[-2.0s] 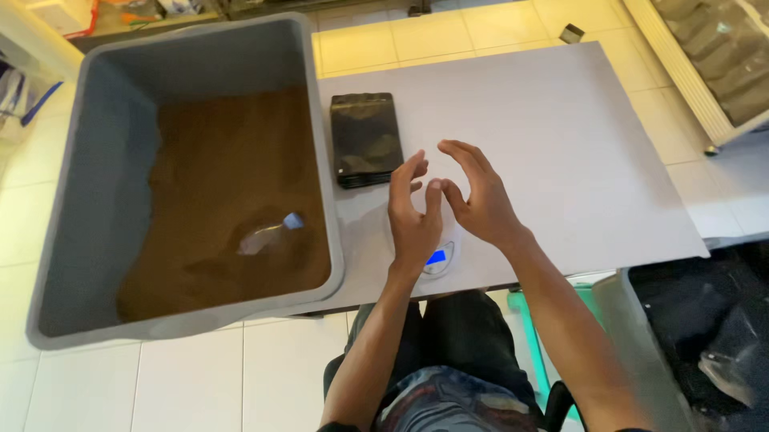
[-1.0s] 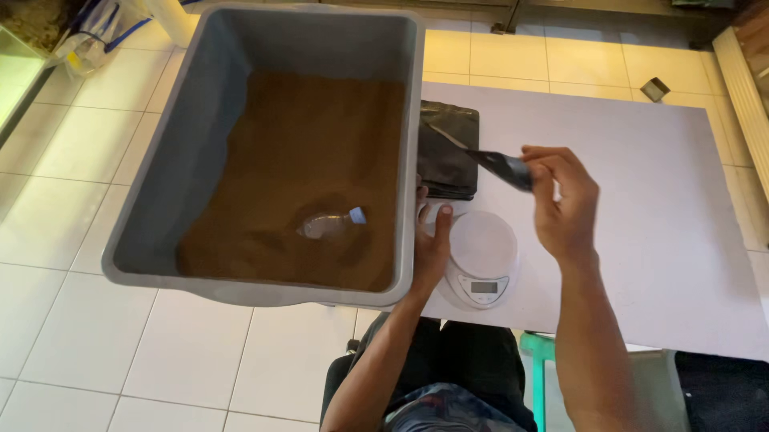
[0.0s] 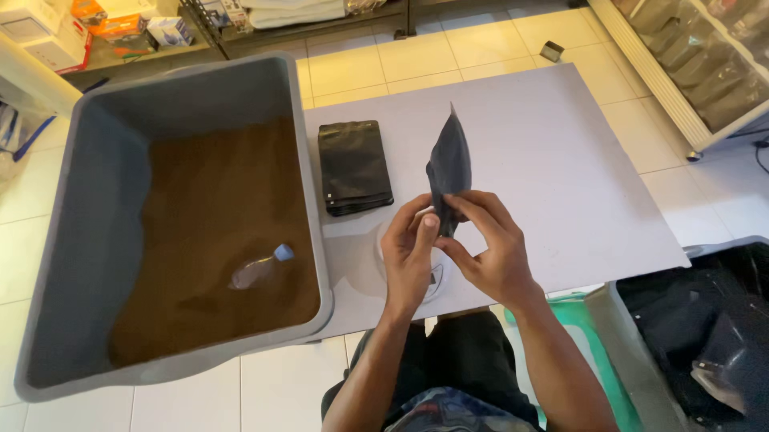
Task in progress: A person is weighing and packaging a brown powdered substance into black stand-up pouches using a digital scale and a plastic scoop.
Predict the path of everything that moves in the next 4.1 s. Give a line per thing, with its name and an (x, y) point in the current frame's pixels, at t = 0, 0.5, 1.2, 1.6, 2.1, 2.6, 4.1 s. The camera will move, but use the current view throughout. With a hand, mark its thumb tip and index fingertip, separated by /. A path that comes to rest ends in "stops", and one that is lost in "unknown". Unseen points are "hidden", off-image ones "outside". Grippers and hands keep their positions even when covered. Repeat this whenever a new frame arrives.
black stand-up pouch: (449, 170) (494, 171) (548, 172) (517, 180) (489, 164) (488, 185) (505, 212)
left hand: (432, 216)/(434, 195) (496, 223)/(502, 220) (501, 230)/(491, 172) (491, 240)/(474, 184) (504, 245)/(502, 184) (526, 265)/(525, 216) (448, 213)/(425, 188)
right hand: (434, 236)/(448, 198) (516, 218)/(509, 199) (518, 223)/(516, 222) (529, 219)/(533, 215) (525, 252)/(504, 233) (525, 261)/(514, 235) (567, 235)/(552, 236)

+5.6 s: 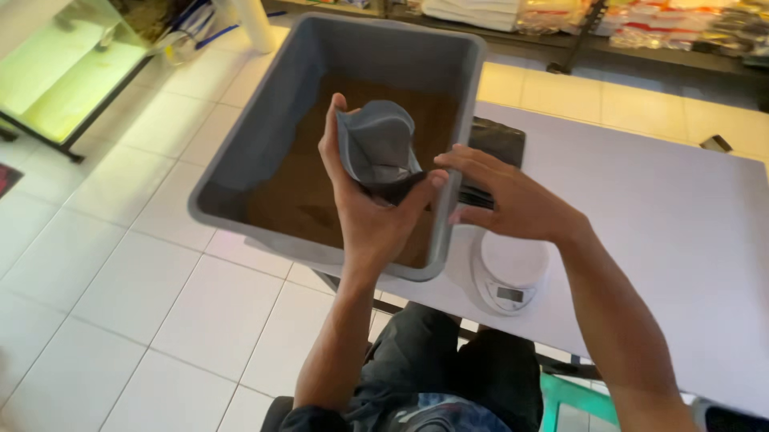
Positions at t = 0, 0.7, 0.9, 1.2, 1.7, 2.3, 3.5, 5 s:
black stand-up pouch: (380, 154) (286, 168) (289, 168) (300, 169) (328, 171) (328, 175) stops
clear bottle scoop with blue cap: hidden (375, 217) (376, 210) (355, 216) (402, 185) (400, 174) (394, 194) (407, 168)
left hand: (440, 174)/(337, 102) (331, 173)/(237, 130) (335, 176)/(240, 129) (341, 179)/(253, 129) (363, 197)/(294, 125) (363, 199)/(310, 130) stops
right hand: (452, 220)/(437, 160) (398, 228)/(395, 212) (401, 220)/(389, 186) (368, 222)/(360, 197) (418, 186)/(401, 172) (419, 174)/(404, 159) (413, 206)/(395, 197) (434, 173)/(415, 152)

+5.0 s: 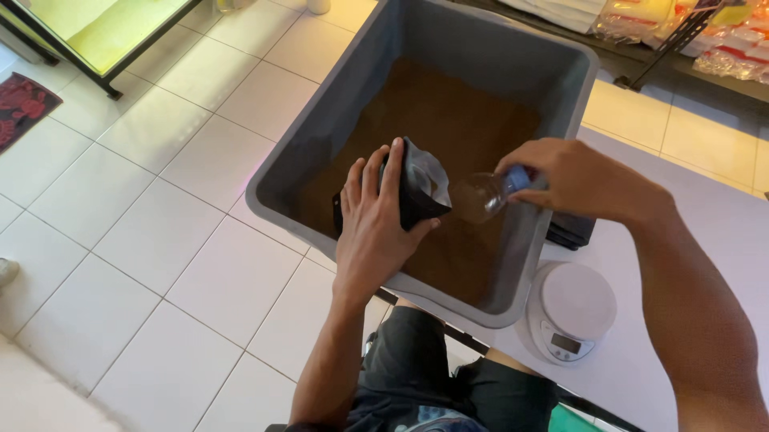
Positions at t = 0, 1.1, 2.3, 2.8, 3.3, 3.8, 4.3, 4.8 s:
clear bottle scoop with blue cap: (489, 193) (468, 210) (483, 136) (445, 240) (498, 157) (466, 142) (451, 230) (501, 160)
left hand: (436, 222)/(397, 142) (433, 223)/(395, 140) (435, 223)/(398, 143) (430, 218)/(382, 134) (430, 218)/(393, 141) (429, 215)/(388, 140) (429, 220)/(380, 135) (428, 220)/(391, 141)
right hand: (517, 203)/(499, 175) (491, 194)/(475, 199) (520, 150)/(500, 124) (452, 258)/(438, 237) (530, 172)/(519, 135) (503, 157)/(486, 134) (460, 244)/(442, 226) (533, 170)/(520, 137)

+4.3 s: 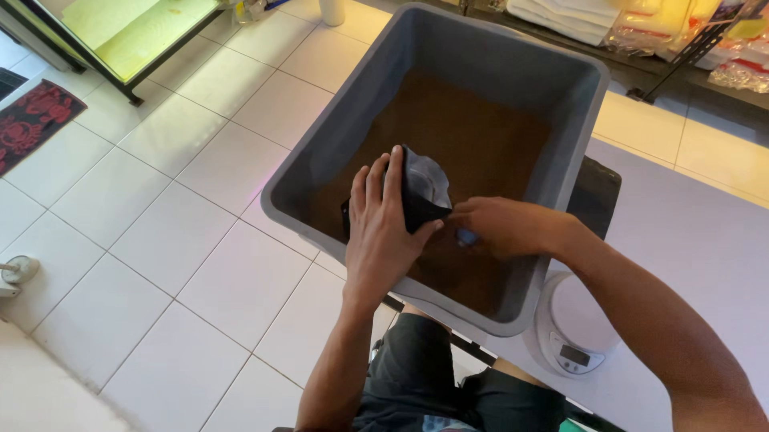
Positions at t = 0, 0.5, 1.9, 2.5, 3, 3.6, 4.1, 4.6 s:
clear bottle scoop with blue cap: (461, 239) (513, 171) (474, 213) (469, 168) (470, 175) (490, 192) (468, 155) (444, 245)
left hand: (440, 228)/(394, 145) (439, 228)/(404, 151) (441, 231)/(402, 148) (445, 230)/(410, 152) (437, 223)/(399, 151) (438, 225)/(399, 150) (441, 227)/(405, 152) (438, 228)/(396, 147)
right hand: (471, 253)/(452, 235) (544, 181)/(532, 149) (492, 227)/(476, 194) (510, 176)/(494, 152) (499, 182)/(478, 156) (516, 203)/(500, 173) (509, 163)/(489, 147) (462, 246)/(446, 241)

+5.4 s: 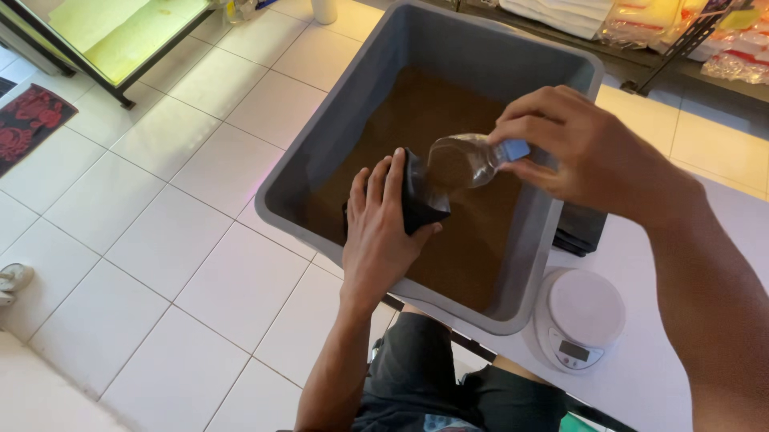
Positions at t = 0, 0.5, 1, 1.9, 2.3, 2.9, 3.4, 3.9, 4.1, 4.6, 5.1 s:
clear bottle scoop with blue cap: (472, 160) (470, 205) (483, 212) (487, 184) (470, 247) (467, 156) (460, 165) (453, 222) (483, 183) (456, 157) (450, 236)
left hand: (437, 228)/(400, 153) (432, 223)/(395, 152) (434, 224)/(396, 151) (432, 224)/(395, 152) (435, 230)/(394, 149) (434, 226)/(398, 152) (433, 224)/(388, 148) stops
right hand: (507, 172)/(492, 140) (513, 194)/(477, 186) (509, 223)/(487, 197) (533, 172)/(492, 168) (485, 266)/(462, 237) (499, 166)/(488, 138) (490, 165)/(470, 149) (465, 225)/(450, 202) (509, 194)/(497, 162) (492, 164)/(482, 149) (467, 241)/(451, 231)

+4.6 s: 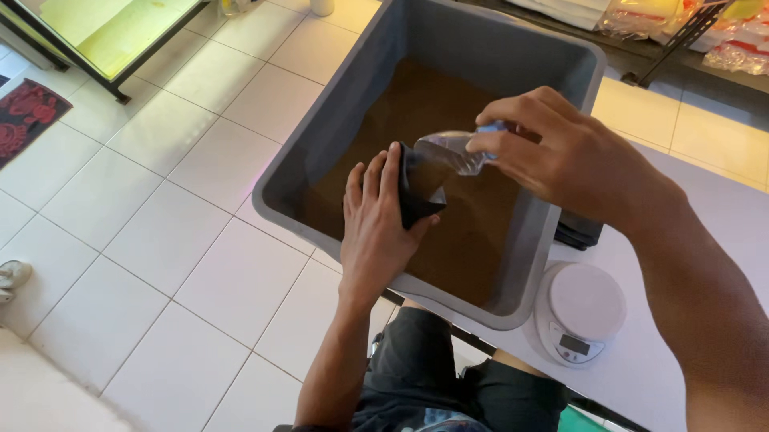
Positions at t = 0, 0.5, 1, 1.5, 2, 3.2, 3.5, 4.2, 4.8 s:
clear bottle scoop with blue cap: (457, 150) (450, 231) (489, 167) (455, 140) (444, 228) (470, 131) (444, 219) (482, 146) (446, 225)
right hand: (493, 157)/(483, 142) (467, 235)/(450, 225) (520, 181)/(510, 145) (501, 149)/(484, 134) (464, 232)/(443, 222) (504, 139)/(486, 111) (461, 219)/(450, 214) (514, 155)/(505, 123) (474, 215)/(442, 206)

